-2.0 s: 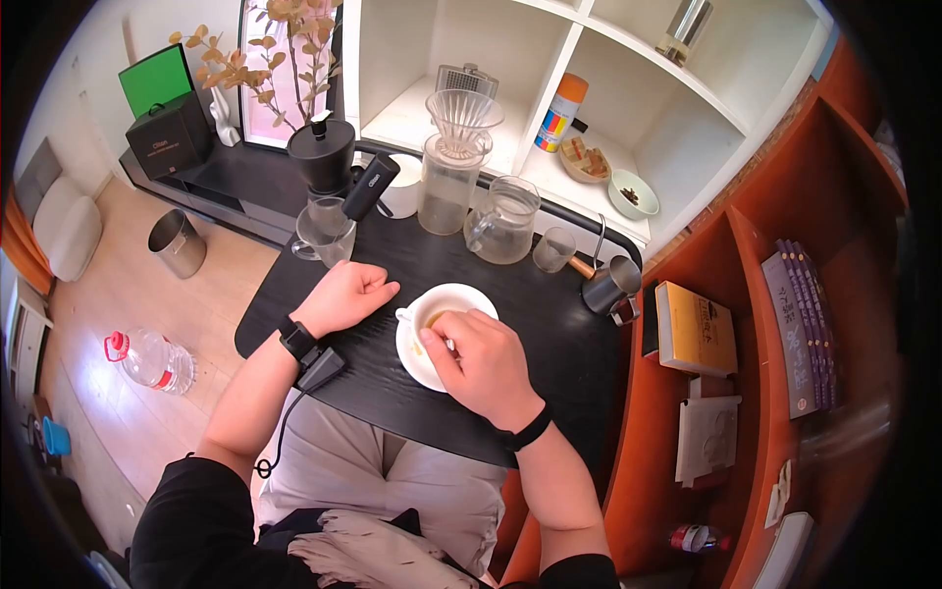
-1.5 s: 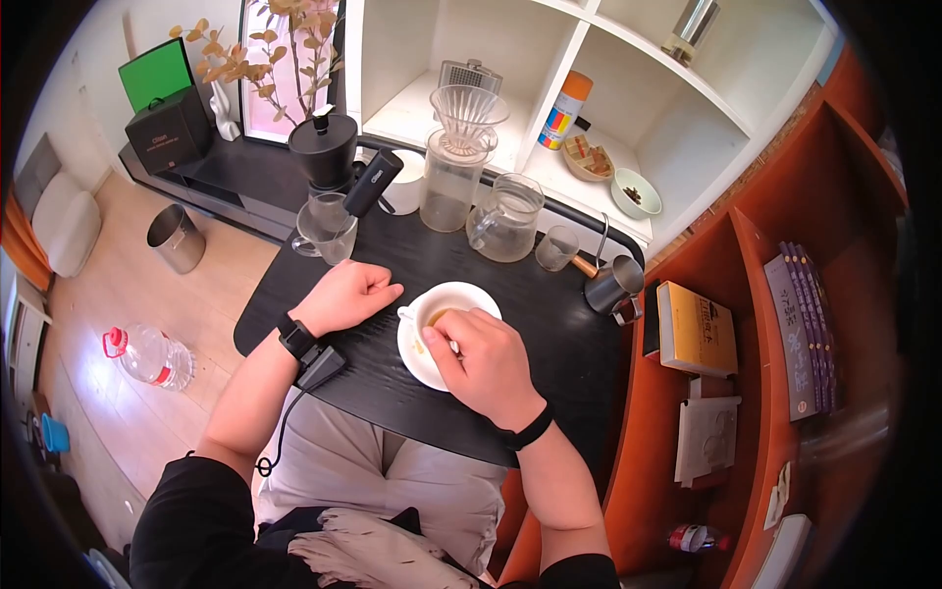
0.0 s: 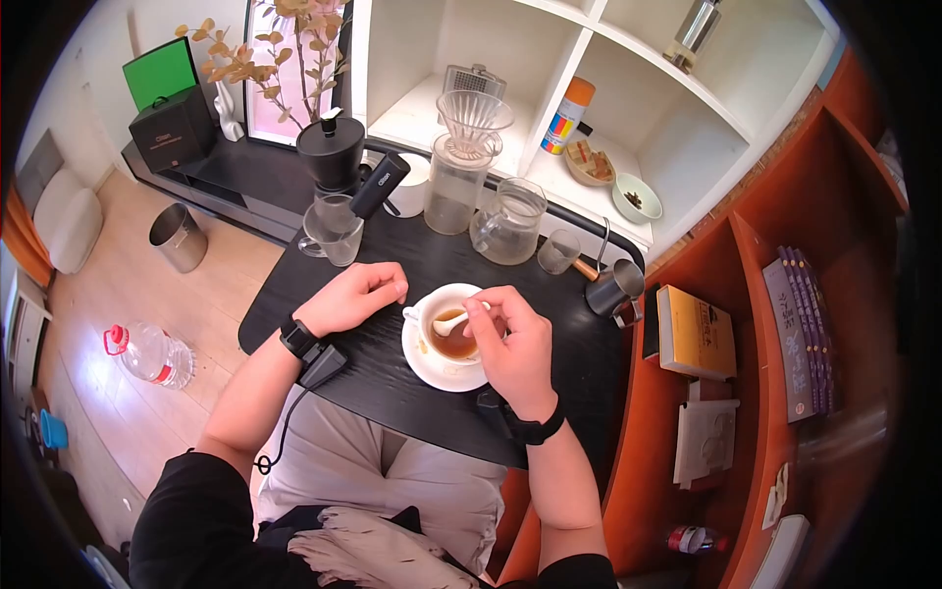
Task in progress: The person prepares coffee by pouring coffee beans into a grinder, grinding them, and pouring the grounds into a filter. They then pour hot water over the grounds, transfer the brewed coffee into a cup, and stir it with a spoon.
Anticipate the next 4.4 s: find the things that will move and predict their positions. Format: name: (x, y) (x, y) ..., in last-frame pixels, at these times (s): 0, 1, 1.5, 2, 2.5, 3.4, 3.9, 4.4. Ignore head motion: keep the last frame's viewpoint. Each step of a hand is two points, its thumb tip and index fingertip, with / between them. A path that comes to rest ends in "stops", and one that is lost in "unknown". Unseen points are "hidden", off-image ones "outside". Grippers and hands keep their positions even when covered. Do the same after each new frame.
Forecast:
small white spoon: (458, 320) (472, 327) (485, 322) (460, 320) (486, 329) (468, 313) (477, 327) (475, 317)
left hand: (406, 288)/(392, 302) (410, 321)/(410, 328) stops
right hand: (468, 304)/(471, 304) (481, 297)/(475, 315) (489, 294)/(486, 312) (481, 298)/(478, 322) (495, 291)/(489, 313) stops

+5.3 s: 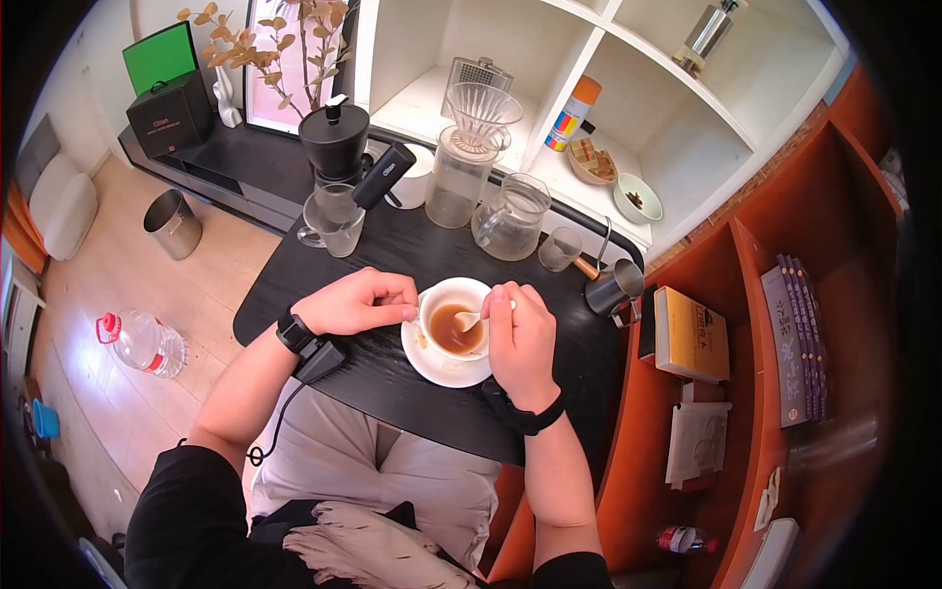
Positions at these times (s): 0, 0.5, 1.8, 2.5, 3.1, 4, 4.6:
right hand: (494, 289)/(490, 315) (483, 296)/(482, 316) (460, 311)/(468, 325) (450, 316)/(456, 323) (483, 300)/(481, 315) (497, 292)/(493, 309) (483, 297)/(484, 313)

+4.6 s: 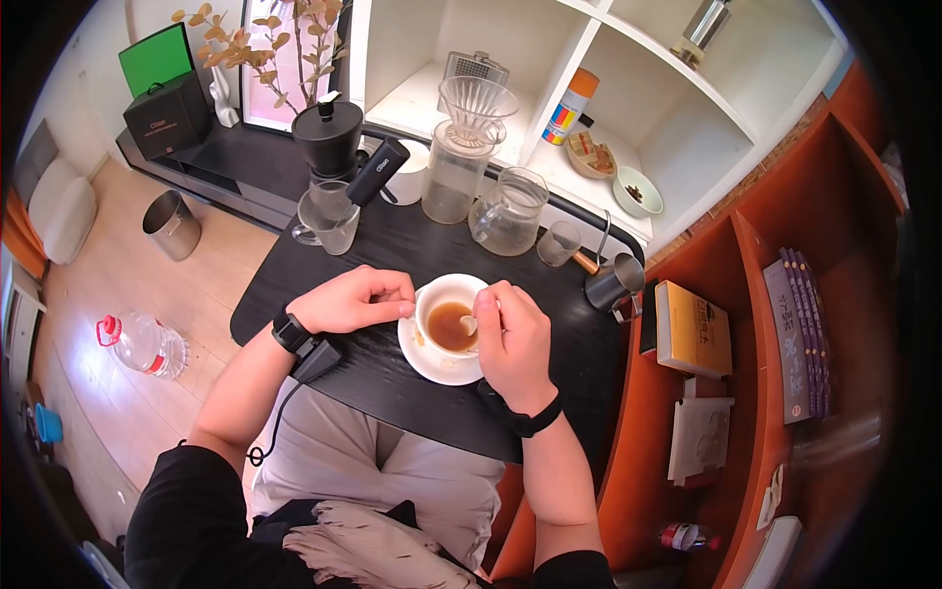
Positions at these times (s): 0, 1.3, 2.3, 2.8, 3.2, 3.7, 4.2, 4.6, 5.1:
small white spoon: (473, 322) (464, 316) (459, 319) (440, 328) (468, 318) (460, 313) (481, 311) (477, 306) (460, 322)
right hand: (479, 293)/(481, 310) (445, 311)/(458, 324) (440, 315)/(458, 326) (432, 331)/(444, 332) (445, 313)/(451, 320) (475, 298)/(473, 312) (488, 294)/(485, 309) (494, 286)/(486, 304) (483, 294)/(479, 314)

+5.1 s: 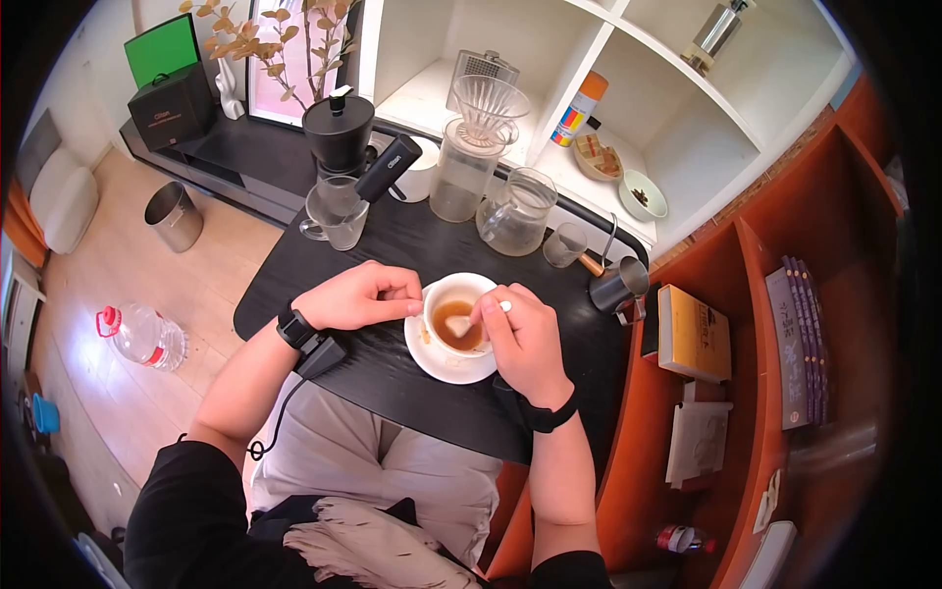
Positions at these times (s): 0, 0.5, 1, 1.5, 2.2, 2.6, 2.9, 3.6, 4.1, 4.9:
small white spoon: (468, 321) (492, 317) (472, 305) (484, 326) (475, 323) (473, 327) (465, 306) (476, 310) (479, 317) (478, 325)

